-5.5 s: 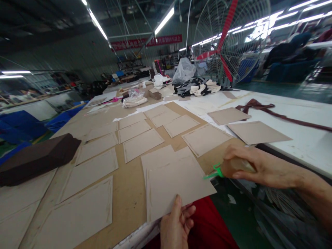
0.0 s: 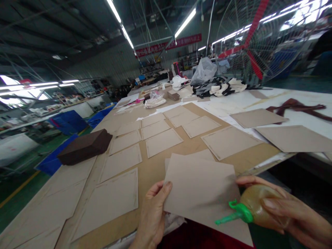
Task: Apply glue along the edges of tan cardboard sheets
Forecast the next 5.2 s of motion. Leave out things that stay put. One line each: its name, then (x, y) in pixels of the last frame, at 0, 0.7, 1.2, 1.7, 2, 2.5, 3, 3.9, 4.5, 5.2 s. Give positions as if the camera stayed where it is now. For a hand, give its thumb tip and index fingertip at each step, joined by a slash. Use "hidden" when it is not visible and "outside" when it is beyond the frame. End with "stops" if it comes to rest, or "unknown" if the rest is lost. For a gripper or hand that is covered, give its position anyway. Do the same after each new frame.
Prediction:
glue bottle with green nozzle: (259, 206) (235, 193) (221, 185) (195, 197) (193, 206) (190, 191) (188, 176) (193, 156) (197, 155) (203, 154)
tan cardboard sheet: (202, 192) (199, 195) (197, 190) (191, 185) (189, 186) (190, 188) (197, 190) (198, 188) stops
left hand: (170, 182)/(170, 183) (193, 204)/(203, 211) (192, 200)/(209, 210) (194, 200)/(209, 210) (196, 203)/(205, 214) (192, 198)/(210, 209) (192, 197)/(209, 209) (193, 196)/(210, 210) stops

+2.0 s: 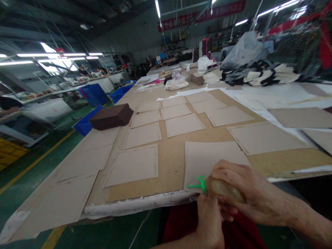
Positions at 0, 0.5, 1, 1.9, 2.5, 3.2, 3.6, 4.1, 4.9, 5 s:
glue bottle with green nozzle: (222, 188) (219, 175) (215, 160) (222, 142) (229, 142) (235, 143) (275, 145) (279, 147) (307, 171) (311, 175)
tan cardboard sheet: (214, 170) (213, 172) (220, 176) (220, 174) (219, 173) (217, 172) stops
left hand: (219, 186)/(225, 198) (214, 181)/(229, 196) (213, 180)/(228, 195) (213, 180)/(229, 196) (214, 179)/(228, 195) (215, 179)/(227, 195) (216, 179)/(228, 196) (217, 180)/(225, 193) stops
right hand: (221, 195)/(215, 191) (217, 178)/(215, 177) (214, 164)/(211, 159) (219, 147)/(222, 141) (225, 146)/(228, 140) (232, 148)/(233, 141) (267, 149)/(269, 142) (269, 150)/(270, 142) (298, 178)/(293, 165) unknown

